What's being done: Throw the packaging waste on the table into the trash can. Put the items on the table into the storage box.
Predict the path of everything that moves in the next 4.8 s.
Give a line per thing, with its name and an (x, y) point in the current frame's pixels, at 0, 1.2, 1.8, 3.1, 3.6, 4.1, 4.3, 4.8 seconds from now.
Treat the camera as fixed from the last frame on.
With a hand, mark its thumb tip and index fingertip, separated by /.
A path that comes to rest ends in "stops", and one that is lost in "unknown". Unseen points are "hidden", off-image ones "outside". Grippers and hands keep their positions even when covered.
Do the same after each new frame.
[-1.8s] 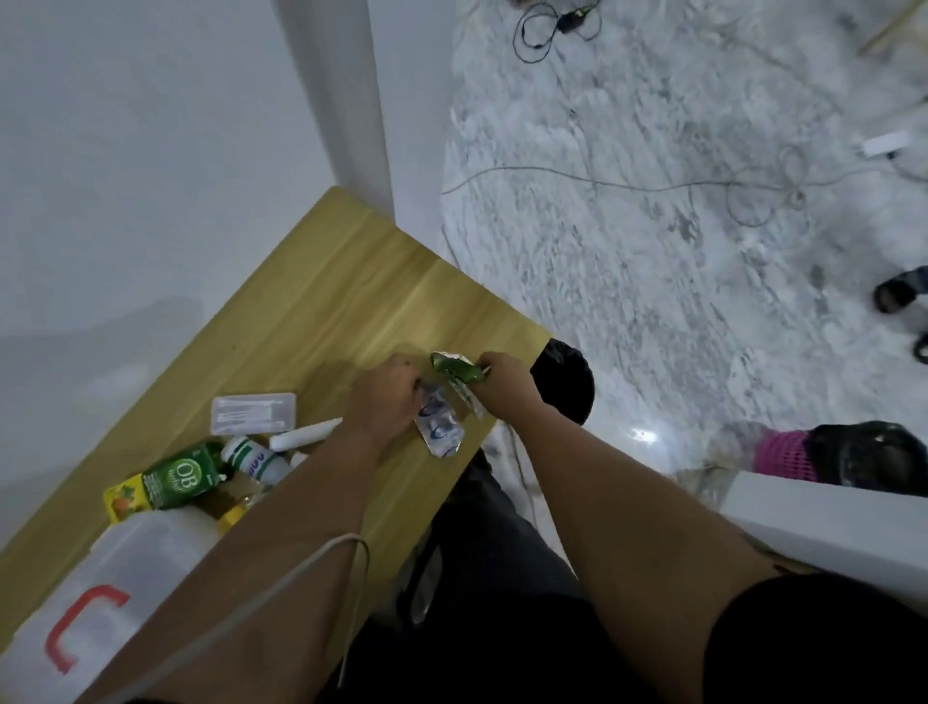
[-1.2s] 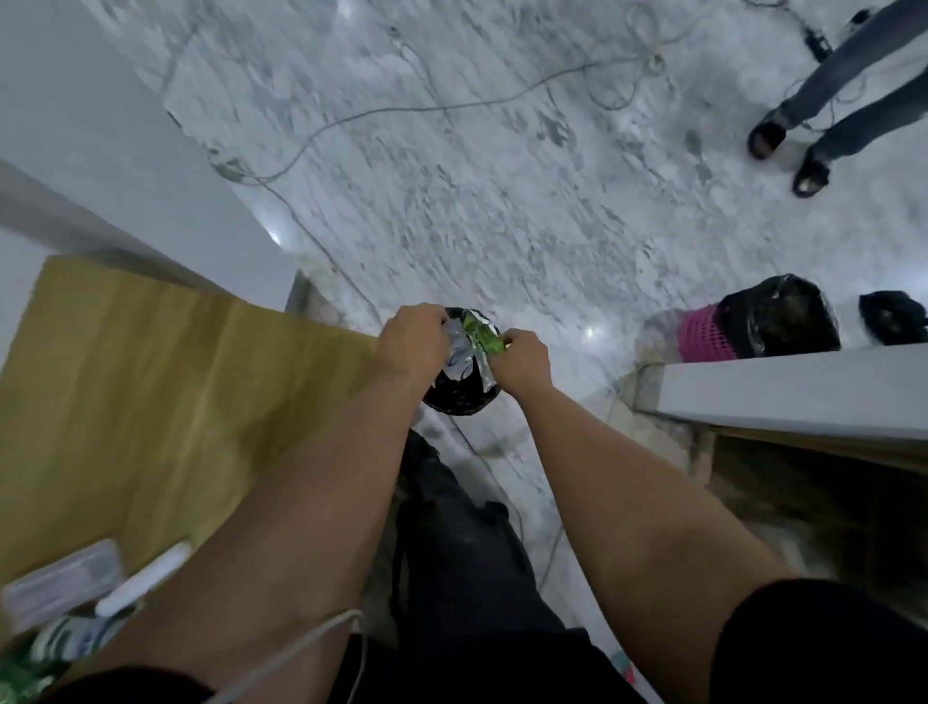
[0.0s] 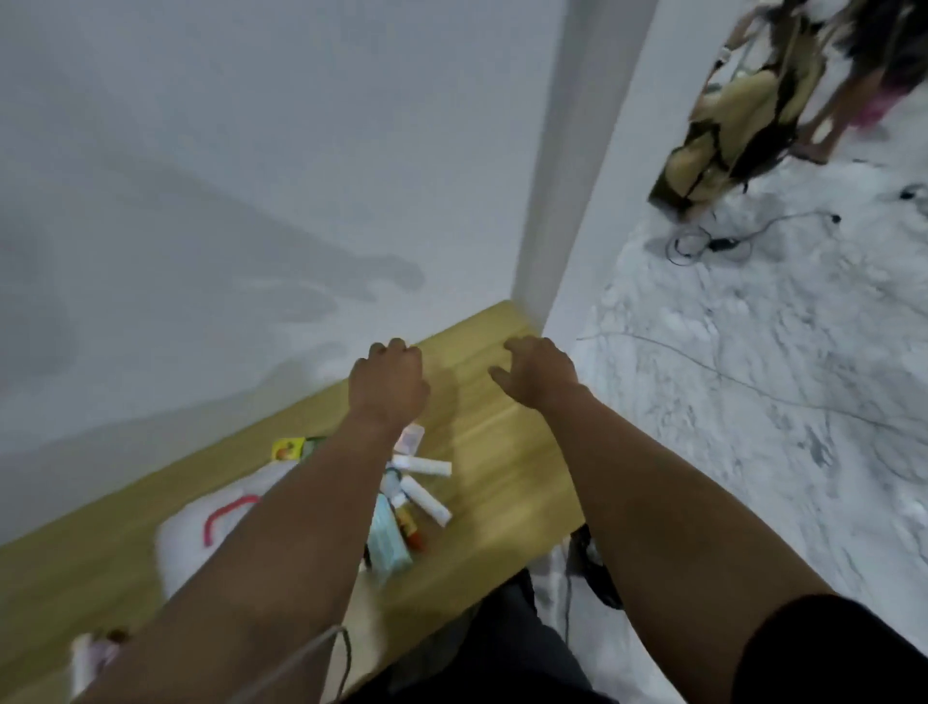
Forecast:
white first aid box with clear lid and red latch: (215, 525) (215, 525) (249, 536) (255, 559) (261, 555) (259, 564) stops
green and yellow medicine carton: (297, 449) (297, 449) (297, 449) (297, 449) (297, 449) (330, 461) (328, 458) (326, 443)
left hand: (417, 382)/(410, 367) (199, 645)/(151, 621) (254, 611)/(185, 564) (230, 592)/(164, 570) (224, 601)/(159, 582) (237, 599)/(160, 580) (239, 606)/(162, 577) (246, 600)/(172, 574)
right hand: (489, 366)/(509, 350) (291, 571)/(295, 520) (276, 577)/(240, 533) (174, 490)/(231, 482) (245, 454)/(280, 408) (317, 497)/(318, 459) (327, 486)/(322, 454) (349, 457)/(341, 418)

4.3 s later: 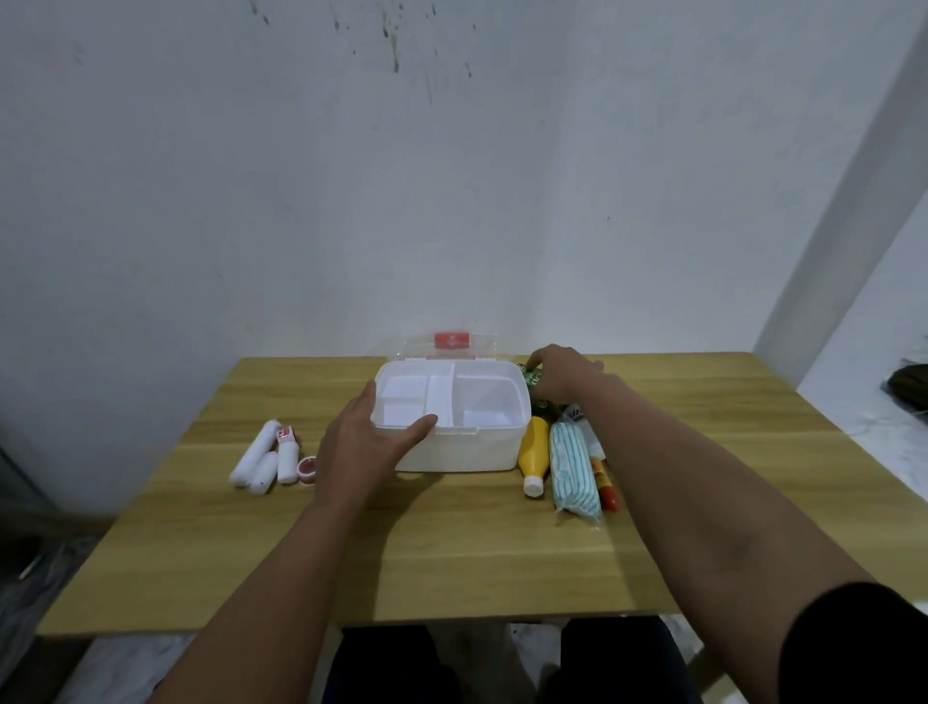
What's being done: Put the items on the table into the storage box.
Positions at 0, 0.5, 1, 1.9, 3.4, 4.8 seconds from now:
green and yellow medicine carton: (535, 380) (554, 341) (502, 378) (476, 408) stops
small clear plastic case: (597, 399) (597, 399) (597, 399) (597, 399) (599, 396) (467, 394)
right hand: (529, 397)/(530, 374) (577, 353)/(576, 325) (524, 380)/(515, 349) (446, 377)/(460, 351) (594, 395)/(609, 397) (478, 418)/(478, 379)

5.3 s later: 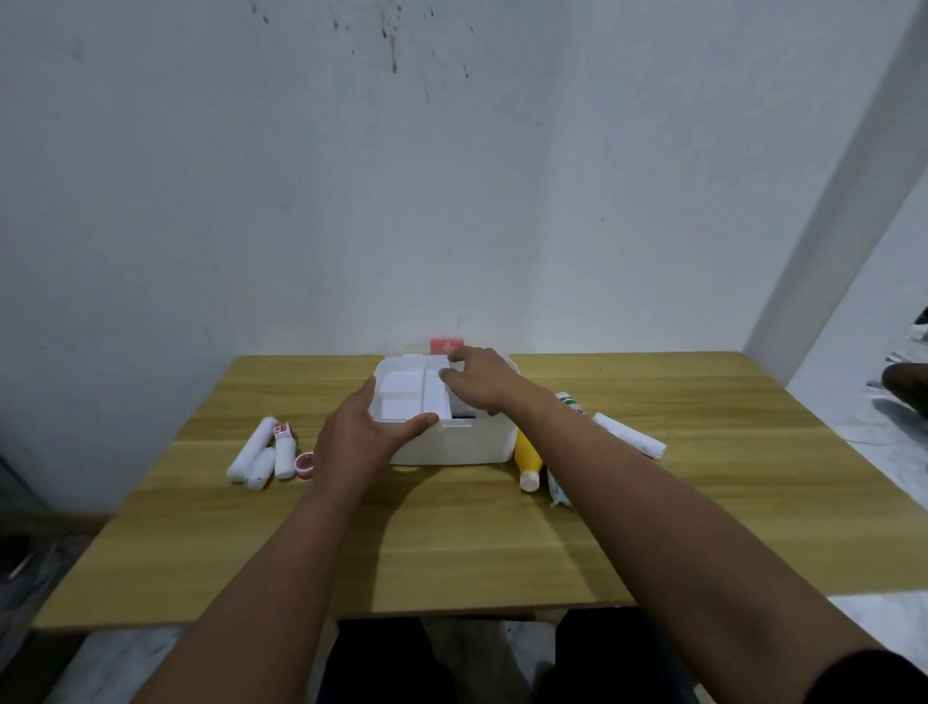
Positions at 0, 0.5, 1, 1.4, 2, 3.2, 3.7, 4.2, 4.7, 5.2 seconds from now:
teal striped mask pack: (558, 491) (558, 491) (558, 491) (583, 494) (592, 472) hidden hidden hidden hidden hidden
yellow bottle with white cap: (528, 459) (528, 459) (528, 459) (528, 459) (528, 459) (528, 459) (528, 459) (528, 459) (530, 459) (545, 383)
right hand: (443, 368)/(452, 354) (428, 380)/(434, 386) (515, 352)/(506, 340) (552, 458)/(573, 438) (558, 444)/(583, 424) (434, 382)/(457, 382) (421, 381)/(454, 364) (464, 356)/(466, 347) (519, 467)/(547, 452) (548, 390)/(570, 382)

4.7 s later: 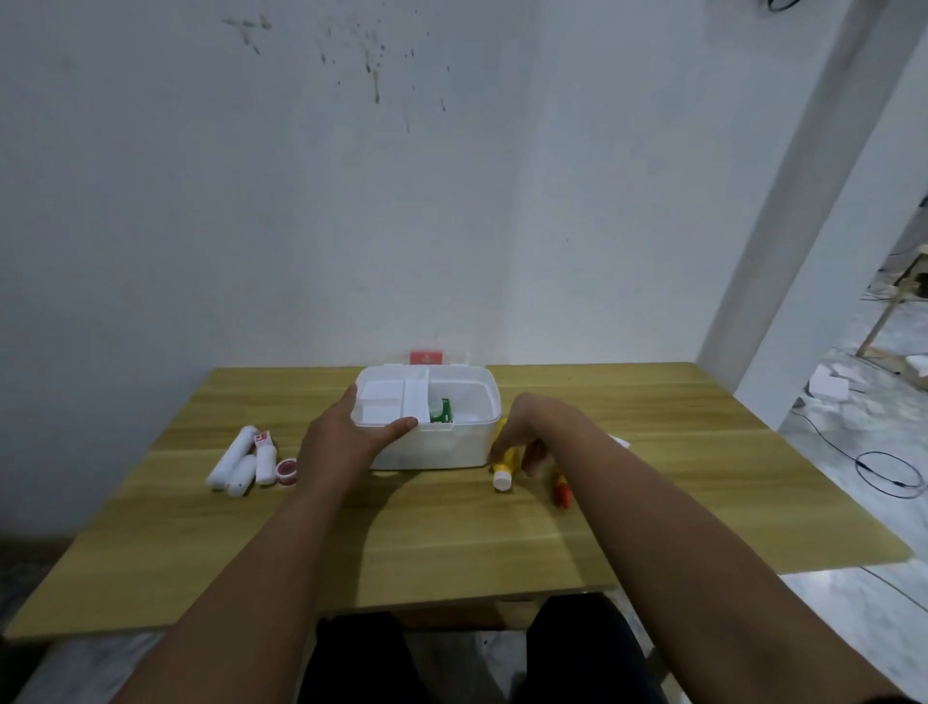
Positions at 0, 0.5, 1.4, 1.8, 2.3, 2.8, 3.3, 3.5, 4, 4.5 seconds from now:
yellow bottle with white cap: (505, 456) (516, 385) (458, 392) stops
white bottle with green label: (548, 423) (548, 423) (548, 423) (548, 423) (548, 422) (518, 402) (494, 343) (477, 377) (471, 399) (473, 396)
right hand: (494, 467)/(520, 453) (520, 394)/(540, 386) (476, 375)/(468, 366) (501, 345)/(495, 332) (561, 442)/(564, 421) (529, 407)/(543, 397) (503, 320)/(506, 303) (482, 352)/(484, 338) (470, 398)/(475, 380) (567, 410)/(580, 402)

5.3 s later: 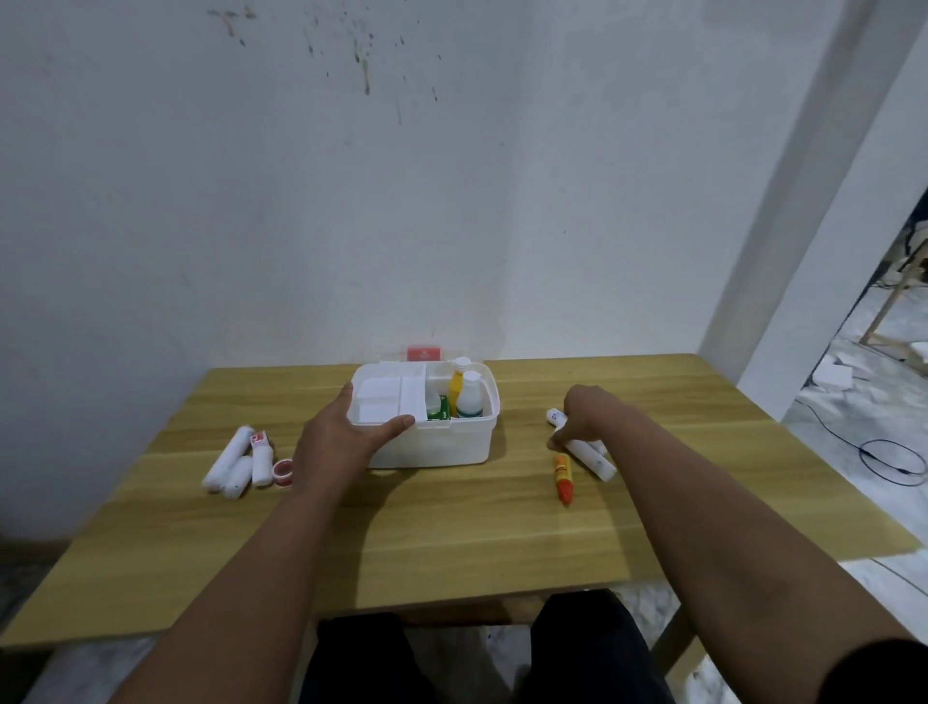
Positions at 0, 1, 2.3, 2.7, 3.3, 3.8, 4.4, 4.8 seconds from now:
pair of long white bandage rolls: (584, 447) (480, 370) (480, 406) stops
small orange bottle with red cap: (564, 478) (564, 478) (564, 478) (564, 478) (564, 480) (469, 345) (451, 406) (454, 411)
right hand: (548, 446)/(578, 426) (469, 351)/(487, 321) (467, 404)/(487, 394) (476, 405)/(478, 401) (562, 493)/(569, 472) (476, 351)/(483, 338) (458, 397)/(447, 381) (456, 401)/(435, 383)

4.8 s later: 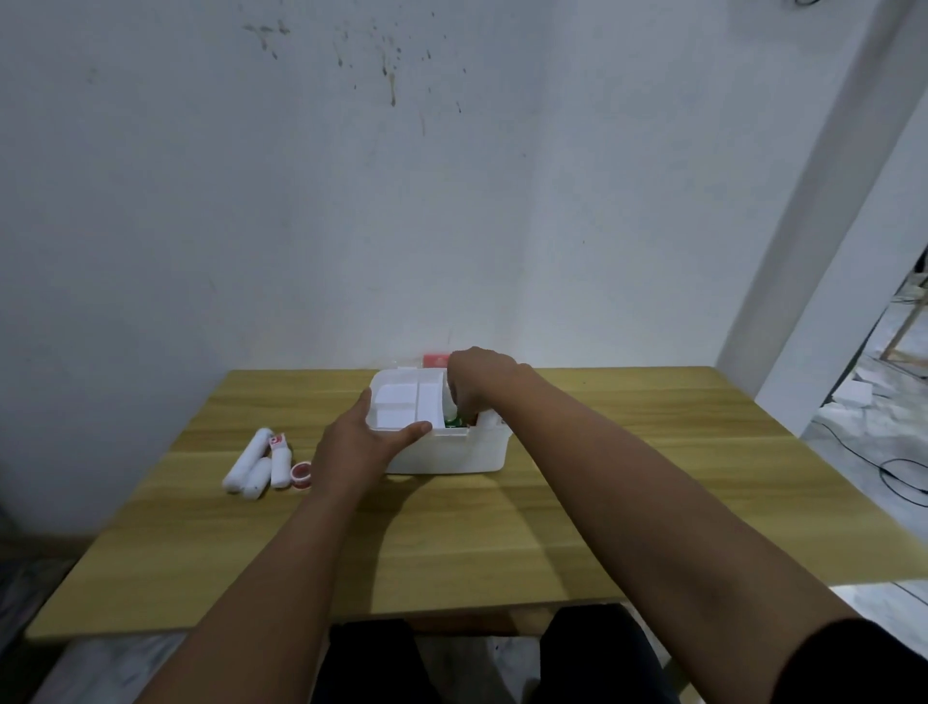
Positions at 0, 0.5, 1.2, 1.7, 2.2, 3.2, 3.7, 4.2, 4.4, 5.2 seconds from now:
pair of short white gauze rolls: (270, 473) (270, 473) (270, 473) (267, 465) (280, 461) (276, 415) (401, 382) stops
long white bandage roll: (248, 460) (248, 460) (248, 460) (248, 460) (248, 460) (248, 460) (248, 460) (291, 424) (308, 410) (377, 352)
left hand: (429, 425)/(371, 385) (430, 426)/(372, 388) (286, 419)/(271, 409) (263, 464)/(241, 443) (293, 446)/(273, 460) (288, 431)/(269, 411) (401, 390)/(400, 379) (376, 368)/(388, 356) (292, 391)/(298, 378) (386, 356)/(362, 348)
right hand: (473, 409)/(453, 390) (489, 380)/(516, 357) (466, 436)/(502, 368) stops

